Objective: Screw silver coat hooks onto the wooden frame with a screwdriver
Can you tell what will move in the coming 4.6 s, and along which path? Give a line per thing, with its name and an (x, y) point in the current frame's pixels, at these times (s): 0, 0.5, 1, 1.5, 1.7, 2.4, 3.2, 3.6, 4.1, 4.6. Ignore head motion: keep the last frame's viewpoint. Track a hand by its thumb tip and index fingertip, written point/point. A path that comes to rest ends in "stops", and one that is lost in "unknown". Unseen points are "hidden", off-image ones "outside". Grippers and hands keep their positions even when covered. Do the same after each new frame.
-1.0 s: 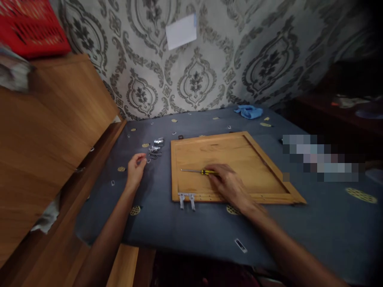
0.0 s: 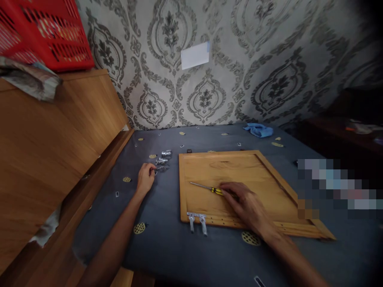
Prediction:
silver coat hook: (159, 169) (158, 169) (156, 167) (159, 169) (167, 169) (198, 184) (198, 195) (199, 197) (207, 196) (223, 219)
yellow-handled screwdriver: (211, 189) (211, 189) (210, 188) (203, 182) (204, 182) stops
left hand: (151, 171)/(156, 169) (154, 171)/(156, 171) (150, 167)/(151, 167) (157, 169)/(152, 168) (165, 169)/(161, 167) (198, 183)/(190, 178) (199, 189)/(191, 186) (201, 190)/(196, 188) (194, 183)/(190, 182) (202, 195)/(199, 196)
right hand: (223, 189)/(218, 189) (223, 190)/(218, 190) (220, 192)/(213, 190) (211, 187)/(209, 184) (212, 187)/(210, 183) (209, 194)/(204, 182) (207, 205)/(200, 199) (204, 207)/(202, 207) (211, 203)/(215, 210) (227, 226)/(224, 234)

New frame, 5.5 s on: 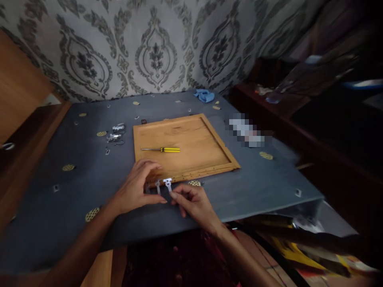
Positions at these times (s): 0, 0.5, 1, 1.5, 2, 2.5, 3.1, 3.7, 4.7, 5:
left hand: (165, 200)/(161, 169) (168, 202)/(167, 174) (167, 199)/(168, 175) (168, 198)/(168, 174) (167, 195)/(168, 173) (167, 193)/(168, 173) (166, 192)/(168, 172) stops
right hand: (166, 195)/(171, 201) (164, 192)/(168, 201) (164, 191)/(166, 200) (165, 190)/(165, 199) (166, 189)/(166, 198) (166, 189)/(166, 198) (176, 184)/(171, 183) (173, 187)/(164, 181) stops

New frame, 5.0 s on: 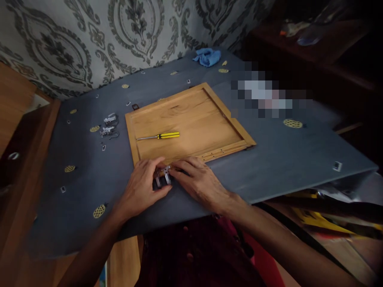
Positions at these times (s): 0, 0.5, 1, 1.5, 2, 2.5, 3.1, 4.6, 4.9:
right hand: (175, 177)/(166, 172) (176, 178)/(166, 173) (176, 179)/(164, 174) (175, 180)/(165, 175) (174, 180)/(165, 174) (174, 180)/(166, 175) (175, 180)/(167, 175) (175, 180)/(168, 180) (175, 182)/(167, 180)

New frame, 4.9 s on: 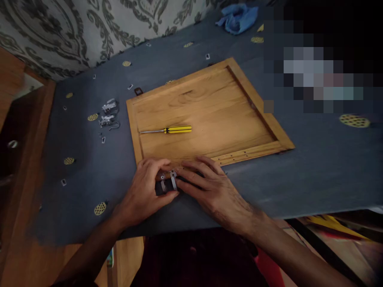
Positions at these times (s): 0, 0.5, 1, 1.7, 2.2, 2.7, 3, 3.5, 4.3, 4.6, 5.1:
left hand: (173, 187)/(171, 164) (172, 186)/(171, 164) (172, 186)/(171, 165) (174, 189)/(165, 157) (174, 190)/(168, 158) (140, 159)/(139, 155) (135, 156)/(137, 154) (137, 154)/(138, 152) (118, 148)/(119, 146) (79, 142)/(83, 140) (96, 144)/(102, 138)
right hand: (182, 189)/(173, 184) (182, 188)/(173, 184) (181, 188)/(173, 183) (181, 186)/(174, 184) (181, 187)/(174, 184) (182, 187)/(174, 185) (181, 186)/(174, 184) (181, 188)/(174, 183) (181, 186)/(174, 185) (189, 180)/(172, 185) (187, 182)/(170, 186)

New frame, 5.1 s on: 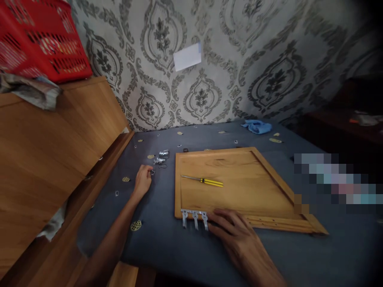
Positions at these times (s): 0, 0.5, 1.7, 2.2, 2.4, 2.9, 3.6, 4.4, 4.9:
small screw: hidden (153, 171) (177, 184) (197, 194) (196, 196) (202, 195) (202, 204) (205, 212) (205, 213)
left hand: (148, 172)/(154, 170) (150, 172)/(153, 172) (176, 185)/(175, 185) (196, 195)/(196, 196) (196, 195)/(195, 195) (201, 194)/(201, 196) (200, 203)/(202, 206) (204, 210)/(207, 214) (205, 210)/(207, 215)

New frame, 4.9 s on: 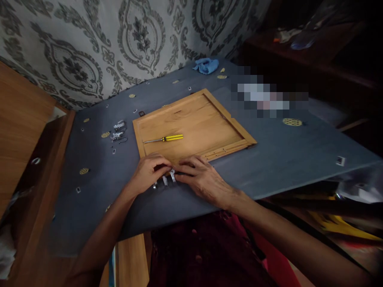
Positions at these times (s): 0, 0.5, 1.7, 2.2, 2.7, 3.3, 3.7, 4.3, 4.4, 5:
left hand: (171, 165)/(173, 169) (171, 165)/(173, 169) (175, 181)/(172, 162) (175, 182)/(170, 159) (173, 181)/(167, 157) stops
right hand: (182, 179)/(171, 178) (182, 180)/(171, 178) (181, 181)/(171, 178) (180, 181)/(172, 179) (181, 178)/(172, 181) (183, 175)/(165, 170) (185, 173)/(167, 169) stops

